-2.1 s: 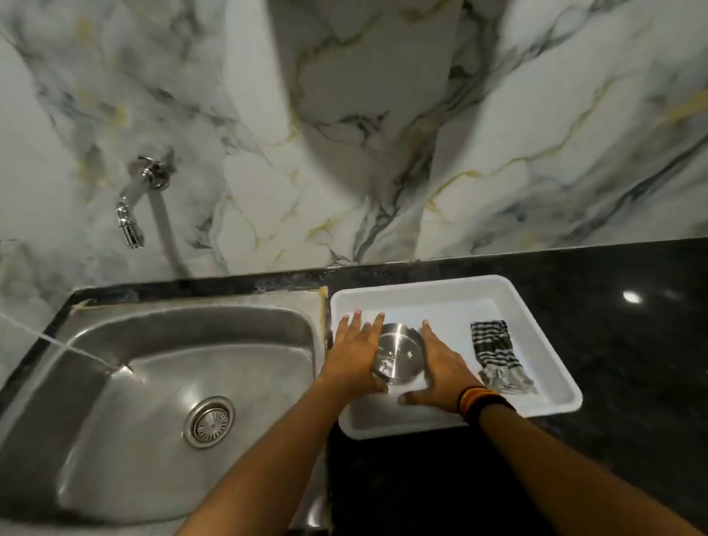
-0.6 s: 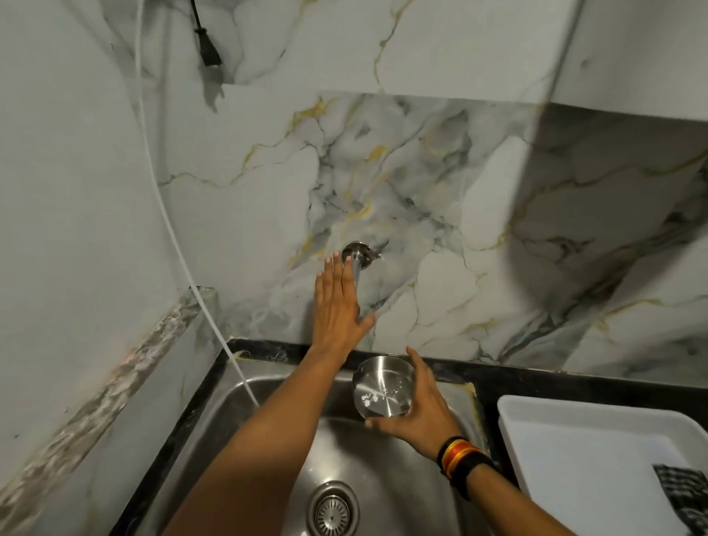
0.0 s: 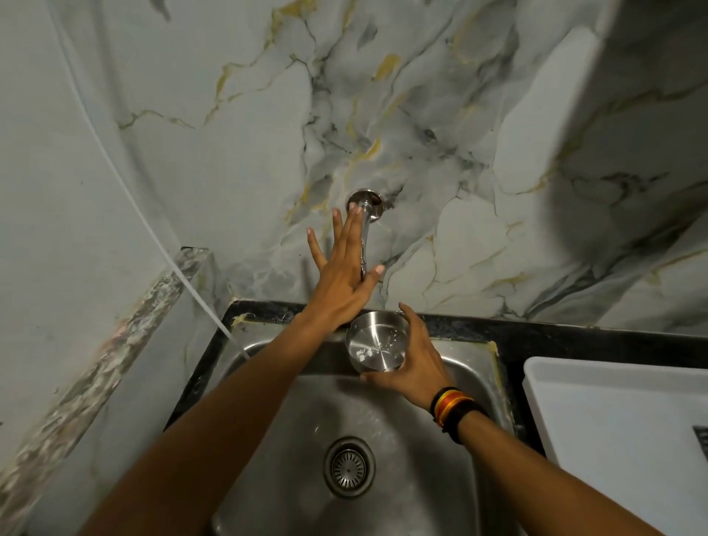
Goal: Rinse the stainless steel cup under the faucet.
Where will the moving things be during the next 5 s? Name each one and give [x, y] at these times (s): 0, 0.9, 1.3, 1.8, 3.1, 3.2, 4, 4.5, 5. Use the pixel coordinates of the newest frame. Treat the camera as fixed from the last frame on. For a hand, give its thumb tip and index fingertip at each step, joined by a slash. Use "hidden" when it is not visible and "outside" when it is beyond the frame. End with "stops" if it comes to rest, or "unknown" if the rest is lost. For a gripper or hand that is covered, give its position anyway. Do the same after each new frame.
stainless steel cup: [378, 341] [366, 339] [368, 345] [377, 353] [431, 393] [432, 396] [410, 399] [411, 439] [432, 444]
left hand: [379, 261]/[352, 210] [384, 266]/[354, 215] [384, 265]/[349, 217] [383, 265]/[348, 219] [401, 263]/[378, 214] [399, 264]/[378, 215] [399, 270]/[386, 221] [396, 273]/[387, 221] [405, 284]/[388, 220]
right hand: [359, 379]/[401, 303] [345, 372]/[387, 299] [350, 382]/[384, 310] [362, 392]/[395, 319] [416, 428]/[441, 349] [414, 425]/[443, 345] [394, 423]/[412, 370] [397, 461]/[400, 411] [419, 470]/[428, 411]

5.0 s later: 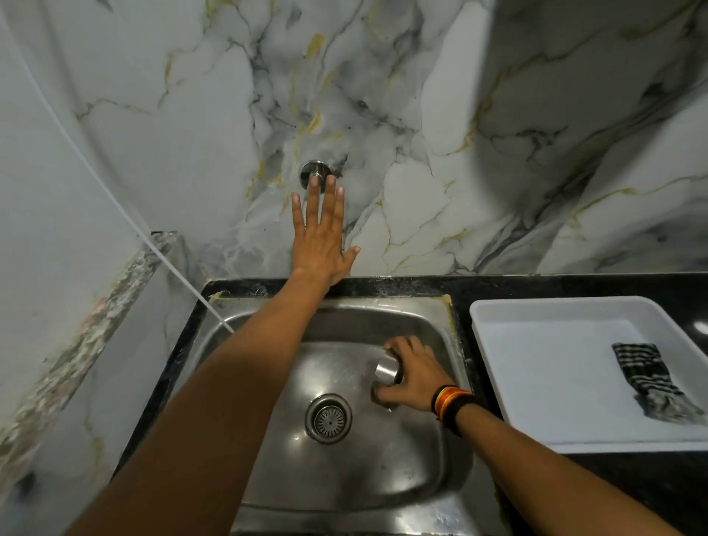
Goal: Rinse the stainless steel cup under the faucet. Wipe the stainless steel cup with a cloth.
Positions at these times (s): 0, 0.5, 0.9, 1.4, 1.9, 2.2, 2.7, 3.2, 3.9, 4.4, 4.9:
stainless steel cup: [387, 375] [389, 335] [410, 337] [446, 333] [480, 345] [421, 327] [349, 341] [370, 334] [376, 326] [382, 328] [373, 328]
black and white checkered cloth: [655, 381] [655, 381] [655, 381] [655, 381] [634, 363] [631, 350] [556, 338] [377, 330] [363, 319] [385, 359] [379, 319]
left hand: [356, 242]/[333, 185] [344, 300]/[374, 309] [382, 313]/[412, 319] [428, 316]/[450, 311] [450, 316]/[477, 319] [432, 311]/[409, 286] [351, 315]/[348, 315] [345, 312]/[385, 317] [355, 298]/[394, 306] [357, 304]/[394, 310] [346, 302]/[386, 305]
right hand: [376, 394]/[384, 350] [381, 370]/[413, 329] [405, 374]/[432, 330] [594, 350]/[620, 322] [645, 391]/[643, 370] [645, 345]/[643, 366] [562, 342]/[558, 334] [380, 361]/[367, 337] [389, 342]/[347, 313] [409, 361]/[381, 364] [399, 341]/[371, 307]

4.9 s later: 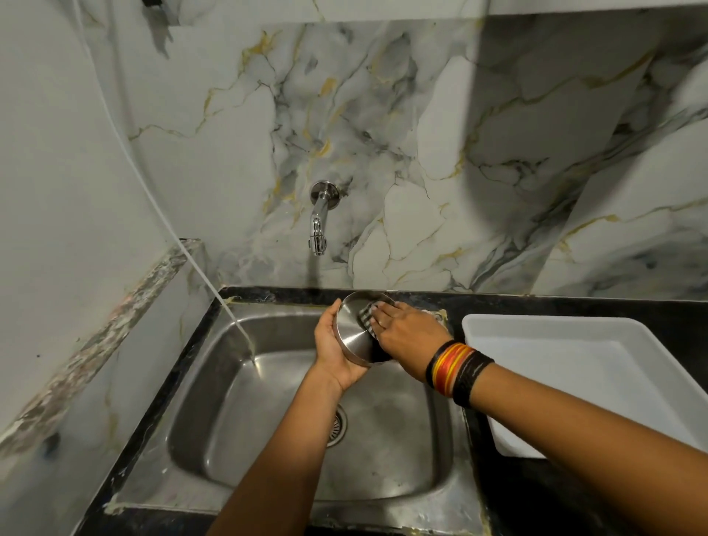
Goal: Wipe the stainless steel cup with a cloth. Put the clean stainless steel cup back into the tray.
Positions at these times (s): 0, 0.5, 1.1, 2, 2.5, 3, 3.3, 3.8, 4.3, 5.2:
stainless steel cup: [366, 327] [352, 323] [348, 313] [364, 330] [358, 328] [352, 326] [368, 322] [353, 322] [380, 341] [538, 348]
black and white checkered cloth: [373, 320] [405, 315] [391, 325] [412, 309] [337, 310] [374, 332] [387, 331] [417, 302] [582, 338] [665, 386]
left hand: [343, 303]/[379, 307] [328, 304]/[364, 305] [322, 309]/[352, 303] [319, 300]/[375, 310] unknown
right hand: [388, 338]/[364, 307] [423, 312]/[401, 287] [376, 356]/[393, 306] [408, 288]/[387, 283] [345, 331]/[326, 318] [396, 368]/[360, 356] [411, 363]/[380, 357] [447, 306]/[425, 283] [587, 329]/[582, 342] [571, 350]/[566, 356]

